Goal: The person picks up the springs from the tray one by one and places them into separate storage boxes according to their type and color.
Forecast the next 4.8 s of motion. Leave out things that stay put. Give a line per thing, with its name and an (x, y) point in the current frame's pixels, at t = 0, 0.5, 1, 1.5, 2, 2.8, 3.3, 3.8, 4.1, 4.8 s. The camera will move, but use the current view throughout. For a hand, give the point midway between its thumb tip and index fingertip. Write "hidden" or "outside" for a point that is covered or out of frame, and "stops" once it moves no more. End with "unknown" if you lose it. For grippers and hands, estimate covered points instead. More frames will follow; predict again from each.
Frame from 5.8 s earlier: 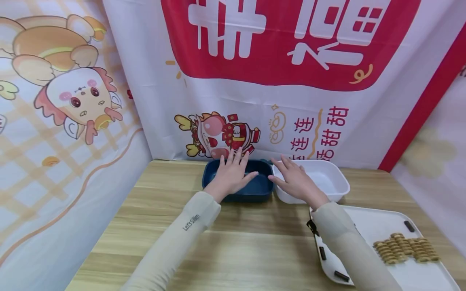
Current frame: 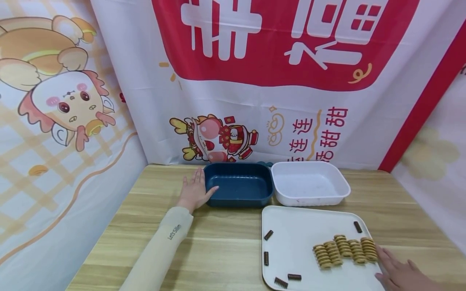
white rectangular tray: (321, 251) (315, 252) (306, 252) (293, 252) (283, 253) (274, 253) stops
large yellow spring: (322, 257) (322, 257) (322, 257) (322, 257) (322, 257) (322, 257) (322, 257) (322, 257) (322, 257) (260, 258)
right hand: (370, 254) (363, 255) (355, 255) (341, 255) (332, 259) (324, 261) (312, 252) (273, 260) (271, 263) (263, 266)

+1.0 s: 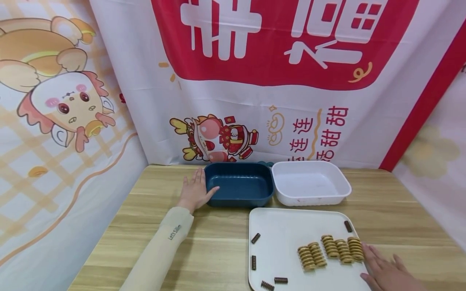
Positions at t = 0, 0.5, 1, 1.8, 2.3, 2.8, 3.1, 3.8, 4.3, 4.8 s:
white rectangular tray: (307, 252) (294, 252) (284, 253) (276, 253) stops
large yellow spring: (307, 259) (307, 259) (307, 259) (307, 259) (307, 259) (307, 259) (307, 259) (262, 260) (257, 249) (252, 230)
right hand: (356, 255) (343, 255) (333, 258) (325, 261) (313, 252) (274, 261) (273, 264) (264, 266) (262, 253) (257, 229)

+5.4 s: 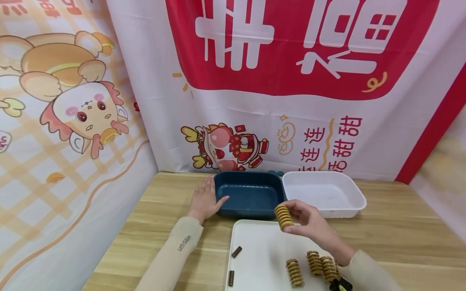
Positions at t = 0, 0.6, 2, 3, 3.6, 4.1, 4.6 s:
large yellow spring: (284, 217) (294, 189) (296, 197) stops
right hand: (277, 216) (288, 188) (291, 201) (293, 199) (297, 188) (290, 208) (286, 242)

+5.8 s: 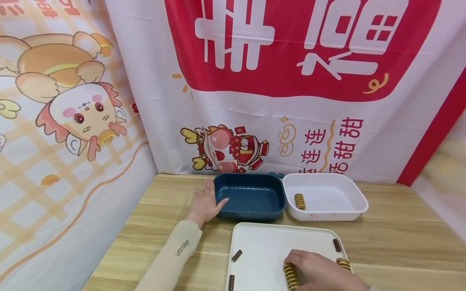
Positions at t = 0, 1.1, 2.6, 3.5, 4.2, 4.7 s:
large yellow spring: (291, 276) (291, 276) (286, 255) (287, 243) (301, 205) (311, 191)
right hand: (284, 279) (283, 279) (279, 254) (282, 242) (296, 207) (306, 190)

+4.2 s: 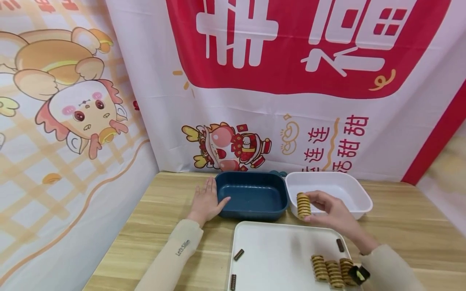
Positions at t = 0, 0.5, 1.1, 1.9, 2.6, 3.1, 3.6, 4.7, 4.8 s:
large yellow spring: (304, 205) (314, 190) (315, 191) (310, 200) (310, 200) (314, 202) stops
right hand: (299, 206) (309, 189) (308, 192) (303, 202) (303, 200) (307, 195) (304, 206) (298, 272) (298, 274)

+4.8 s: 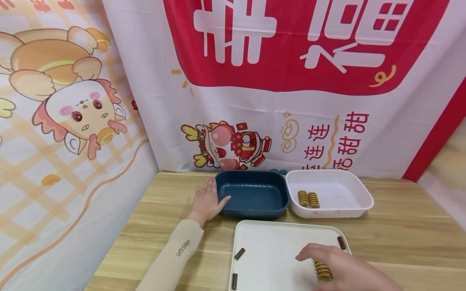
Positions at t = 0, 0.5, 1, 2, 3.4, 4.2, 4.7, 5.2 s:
large yellow spring: (322, 268) (322, 268) (321, 265) (320, 265) (306, 257) (313, 257) (325, 234) (332, 192)
right hand: (299, 273) (305, 270) (310, 268) (310, 269) (296, 256) (306, 256) (317, 231) (324, 192)

